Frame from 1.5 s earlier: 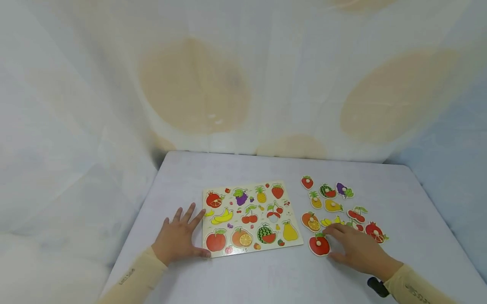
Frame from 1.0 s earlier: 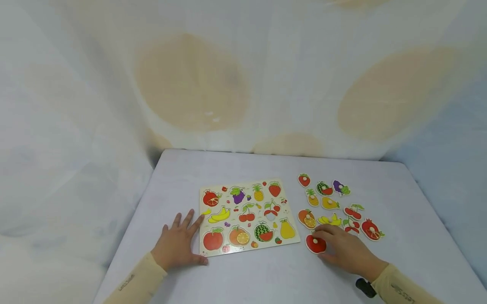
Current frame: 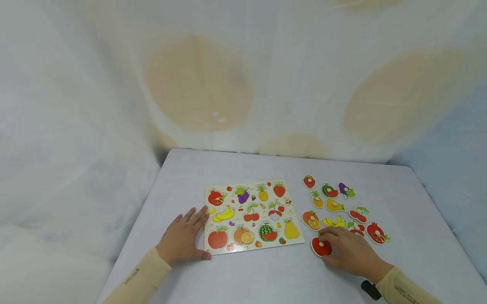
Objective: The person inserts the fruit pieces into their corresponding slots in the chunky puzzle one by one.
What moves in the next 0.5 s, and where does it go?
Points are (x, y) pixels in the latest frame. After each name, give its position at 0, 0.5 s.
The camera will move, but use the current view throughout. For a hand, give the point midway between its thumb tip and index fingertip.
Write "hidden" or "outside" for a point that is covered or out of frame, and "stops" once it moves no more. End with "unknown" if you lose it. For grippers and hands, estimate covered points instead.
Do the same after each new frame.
red apple puzzle piece: (321, 247) (303, 237)
right hand: (321, 252) (302, 242)

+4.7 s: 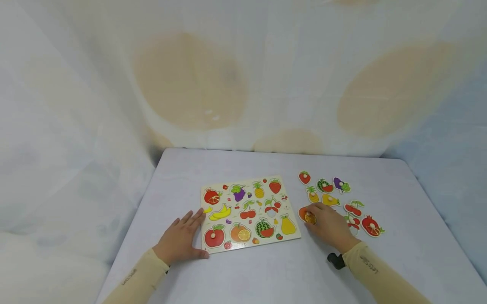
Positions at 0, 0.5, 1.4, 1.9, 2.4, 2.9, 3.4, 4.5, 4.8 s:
orange fruit puzzle piece: (307, 215) (306, 215) (306, 215) (292, 217) (286, 218) (268, 223) (246, 231) (240, 233) (240, 233)
right hand: (306, 218) (305, 217) (304, 217) (291, 219) (283, 222) (266, 228) (245, 234) (239, 236) (238, 236)

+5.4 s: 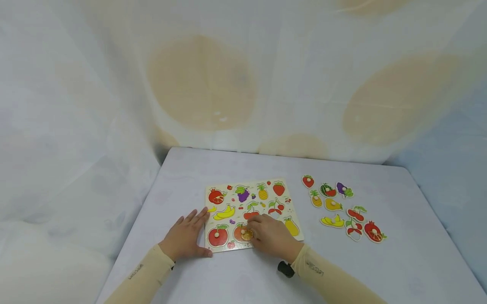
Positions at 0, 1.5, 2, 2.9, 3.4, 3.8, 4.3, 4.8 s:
yellow banana puzzle piece: (332, 221) (333, 222) (332, 222) (330, 221) (329, 222) (326, 220) (311, 212) (271, 205)
right hand: (249, 235) (332, 224) (331, 224) (330, 224) (329, 224) (327, 222) (309, 215) (271, 208)

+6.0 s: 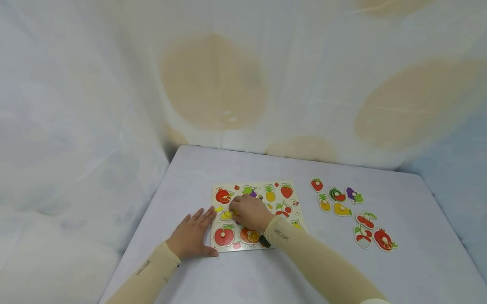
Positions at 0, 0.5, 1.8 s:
right hand: (231, 215) (233, 215) (244, 212)

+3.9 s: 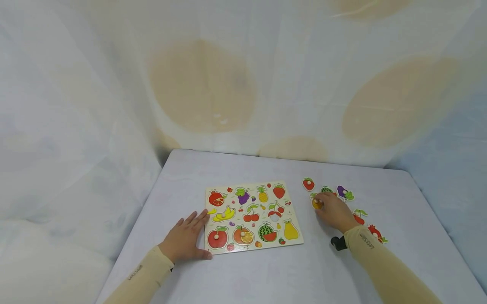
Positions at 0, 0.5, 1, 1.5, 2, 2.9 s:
pineapple puzzle piece: (317, 202) (315, 202) (315, 201) (315, 201) (315, 201) (306, 197)
right hand: (316, 205) (315, 205) (314, 205) (315, 205) (314, 206) (305, 200)

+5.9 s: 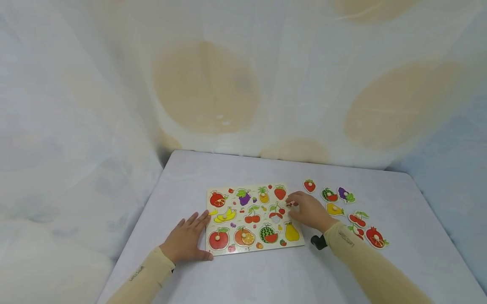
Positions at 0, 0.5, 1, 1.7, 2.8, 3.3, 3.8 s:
right hand: (287, 209) (299, 218) (310, 218) (314, 200) (311, 188) (311, 190) (303, 190)

